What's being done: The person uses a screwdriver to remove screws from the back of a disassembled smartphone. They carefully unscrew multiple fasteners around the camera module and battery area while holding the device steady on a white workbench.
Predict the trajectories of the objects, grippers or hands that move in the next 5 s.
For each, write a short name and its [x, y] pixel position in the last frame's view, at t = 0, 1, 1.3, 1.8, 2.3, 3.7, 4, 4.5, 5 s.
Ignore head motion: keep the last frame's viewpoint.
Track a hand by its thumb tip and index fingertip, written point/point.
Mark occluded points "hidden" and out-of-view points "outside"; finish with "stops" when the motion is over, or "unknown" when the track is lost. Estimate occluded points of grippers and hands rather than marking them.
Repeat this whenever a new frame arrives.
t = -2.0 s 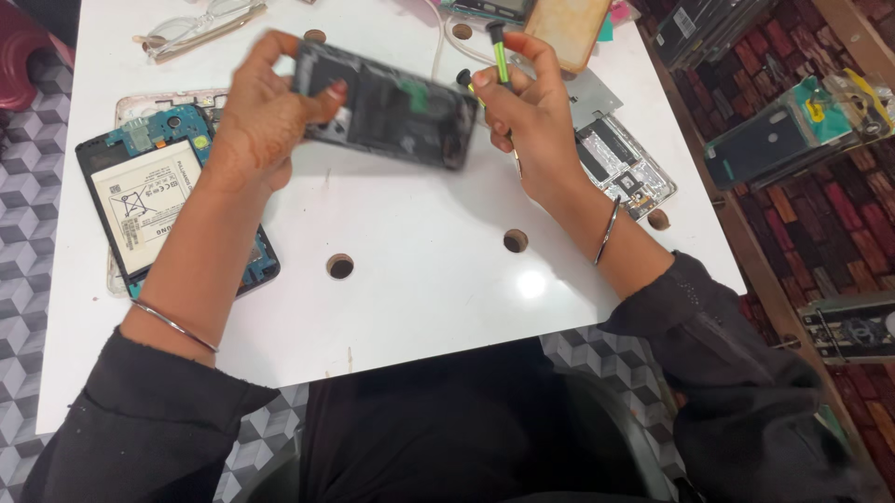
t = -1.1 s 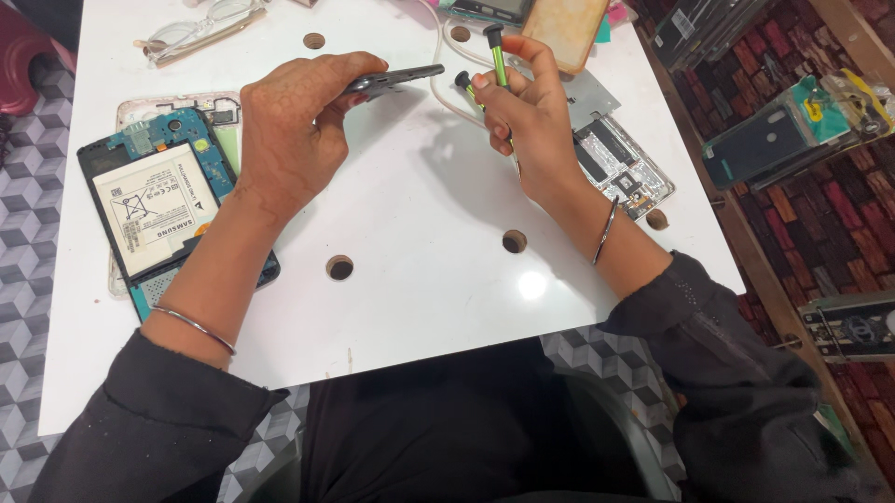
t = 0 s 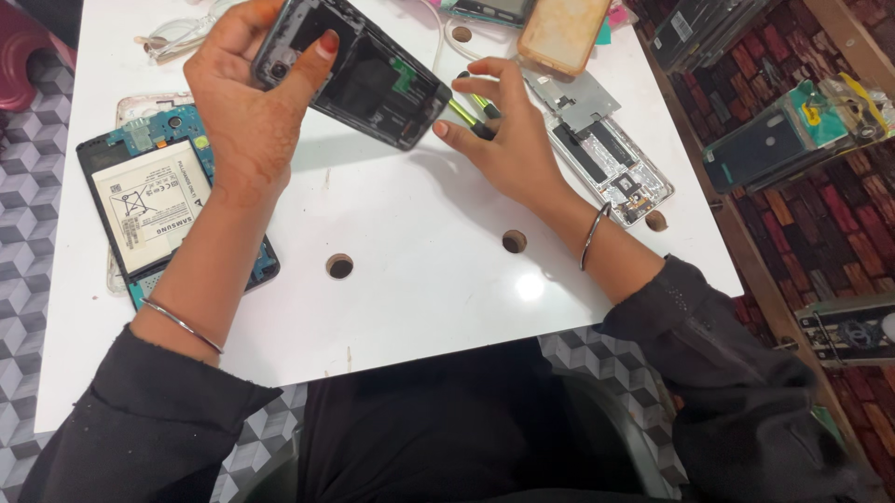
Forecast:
black smartphone with back removed: [355, 73] [327, 94] [335, 102] [354, 119] [357, 125] [368, 133] stops
green and black screwdriver: [473, 122] [449, 171] [441, 182] [425, 194] [428, 216] [481, 124] [471, 143] [479, 134] [479, 135]
left hand: [332, 43]/[304, 11] [353, 90]/[363, 27] [348, 86]/[376, 49] [353, 108]/[389, 76] [354, 116]/[397, 79] [407, 189]/[430, 100] stops
right hand: [438, 128]/[472, 73] [405, 202]/[411, 150] [406, 217]/[404, 171] [410, 232]/[408, 187] [415, 233]/[401, 204] [478, 139]/[462, 107] [448, 143]/[457, 123] [465, 129]/[470, 119] [465, 133]/[469, 122]

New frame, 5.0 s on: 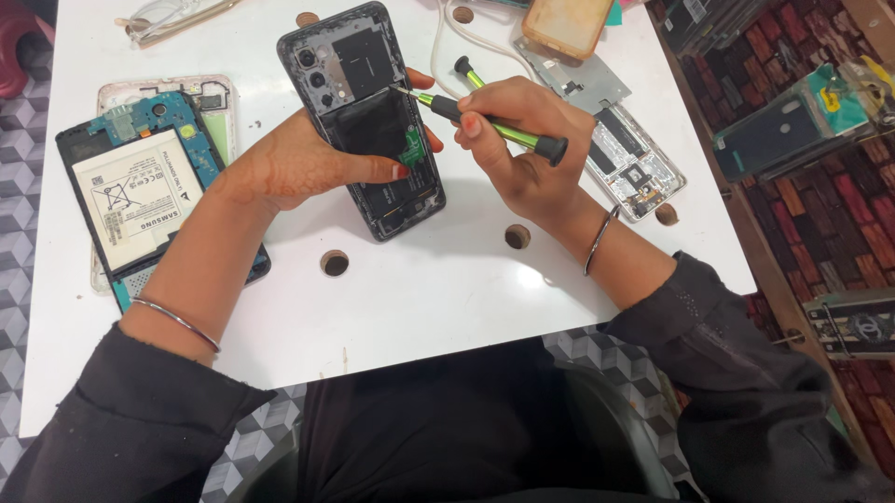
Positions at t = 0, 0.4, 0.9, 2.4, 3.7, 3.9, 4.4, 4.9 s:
black smartphone with back removed: [362, 122] [359, 120] [350, 114] [365, 111] [370, 100] stops
green and black screwdriver: [482, 122] [472, 123] [433, 148] [454, 126] [435, 146] [437, 147] [410, 182] [408, 184]
left hand: [405, 179]/[428, 84] [399, 179]/[420, 84] [395, 170]/[408, 88] [389, 193]/[401, 123] [385, 164]/[388, 110] stops
right hand: [468, 119]/[472, 107] [453, 122]/[453, 106] [438, 170]/[412, 145] [433, 121]/[429, 101] [420, 170]/[438, 105] [422, 166]/[441, 105] [400, 207]/[394, 163] [399, 207]/[392, 167]

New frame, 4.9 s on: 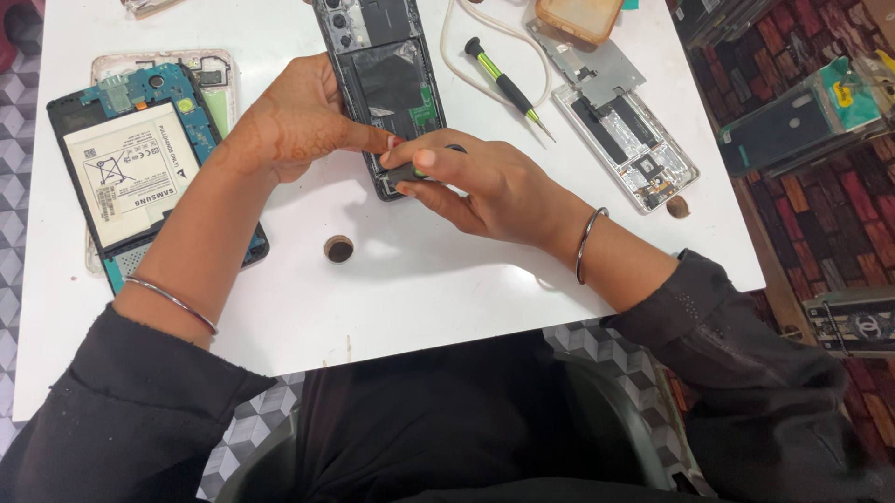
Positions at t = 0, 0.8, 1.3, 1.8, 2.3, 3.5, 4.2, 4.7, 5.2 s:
black smartphone with back removed: [385, 82] [385, 83] [387, 81] [389, 82] [396, 78] [337, 36] [333, 34] [333, 33] [369, 48]
green and black screwdriver: [422, 168] [424, 169] [422, 178] [411, 184] [410, 179] [438, 102] [434, 105] [432, 97] [452, 103]
left hand: [392, 149]/[395, 97] [396, 151]/[396, 95] [394, 150]/[397, 99] [399, 145]/[399, 97] [401, 139]/[389, 70] [375, 84]/[336, 32] [371, 79]/[328, 28] [369, 83]/[334, 34] [402, 97]/[376, 39]
right hand: [410, 193]/[409, 148] [411, 194]/[408, 150] [405, 202]/[398, 183] [408, 204]/[405, 191] [425, 184]/[418, 180] [457, 101]/[492, 62] [460, 108]/[495, 87] [462, 98]/[482, 59] [423, 142]/[489, 60]

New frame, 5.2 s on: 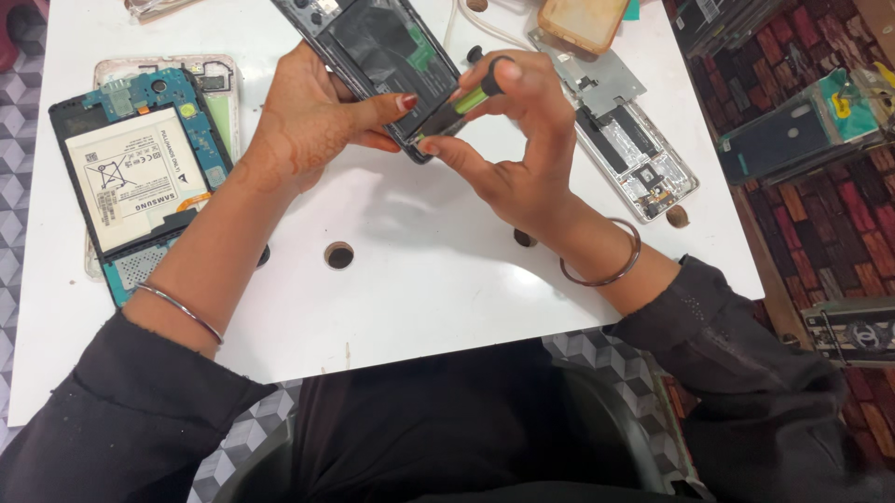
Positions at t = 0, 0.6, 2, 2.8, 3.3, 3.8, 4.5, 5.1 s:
black smartphone with back removed: [375, 53] [379, 55] [379, 56] [368, 44] [341, 25] [375, 53] [388, 46] [392, 38]
green and black screwdriver: [459, 109] [454, 122] [454, 123] [443, 138] [462, 111] [488, 90] [502, 96] [504, 112]
left hand: [407, 102]/[382, 45] [409, 107]/[389, 55] [408, 104]/[388, 52] [398, 82]/[368, 36] [367, 57]/[345, 31] [377, 75]/[351, 62] [404, 90]/[373, 22] [404, 98]/[374, 21]
right hand: [429, 146]/[497, 67] [433, 145]/[494, 84] [443, 140]/[489, 96] [448, 148]/[476, 140] [467, 120]/[510, 115] [493, 100]/[543, 85] [448, 95]/[465, 60] [444, 114]/[455, 73]

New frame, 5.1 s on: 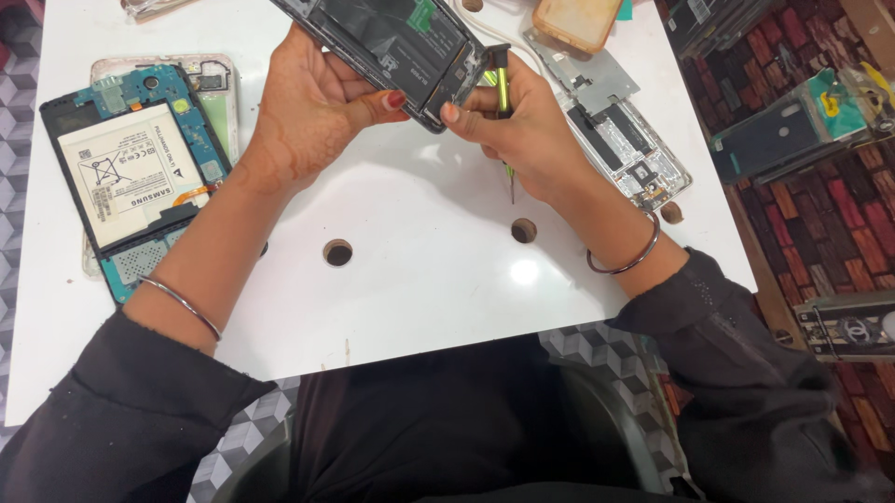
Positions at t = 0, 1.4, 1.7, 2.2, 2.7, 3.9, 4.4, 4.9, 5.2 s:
black smartphone with back removed: [392, 39] [392, 45] [393, 46] [394, 82] [409, 140] [415, 156] [418, 163] stops
green and black screwdriver: [503, 112] [506, 117] [505, 118] [530, 65] [512, 82] [460, 106] [419, 164] [422, 172] [418, 171]
left hand: [404, 98]/[375, 22] [428, 121]/[403, 64] [429, 127]/[407, 70] [379, 106]/[367, 4] [395, 160]/[390, 94] [396, 184]/[353, 80] [388, 186]/[372, 85] stops
right hand: [443, 114]/[455, 73] [445, 134]/[460, 78] [455, 138]/[465, 86] [539, 35]/[525, 26] [509, 55]/[537, 19] [442, 146]/[507, 42] [411, 204]/[444, 108] [412, 206]/[437, 105] [412, 206]/[437, 108]

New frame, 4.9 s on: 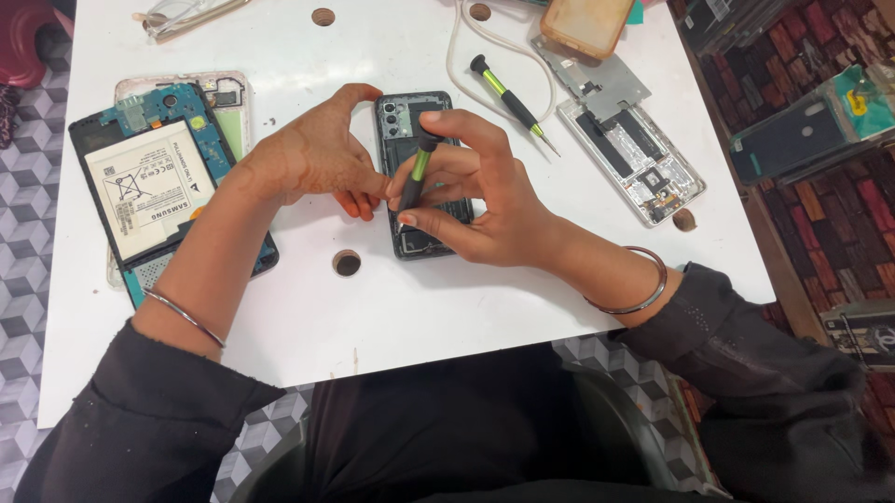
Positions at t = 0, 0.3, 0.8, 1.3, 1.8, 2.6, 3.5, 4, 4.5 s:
green and black screwdriver: [415, 182] [412, 182] [407, 187] [408, 178] [398, 207] [399, 201] [408, 188] [404, 189] [403, 181]
right hand: [408, 215]/[426, 117] [408, 215]/[426, 120] [403, 221]/[416, 130] [398, 217]/[421, 120] [399, 240]/[393, 179] [398, 251]/[402, 170] [405, 216]/[414, 150] [396, 226]/[407, 155] [411, 210]/[419, 133]

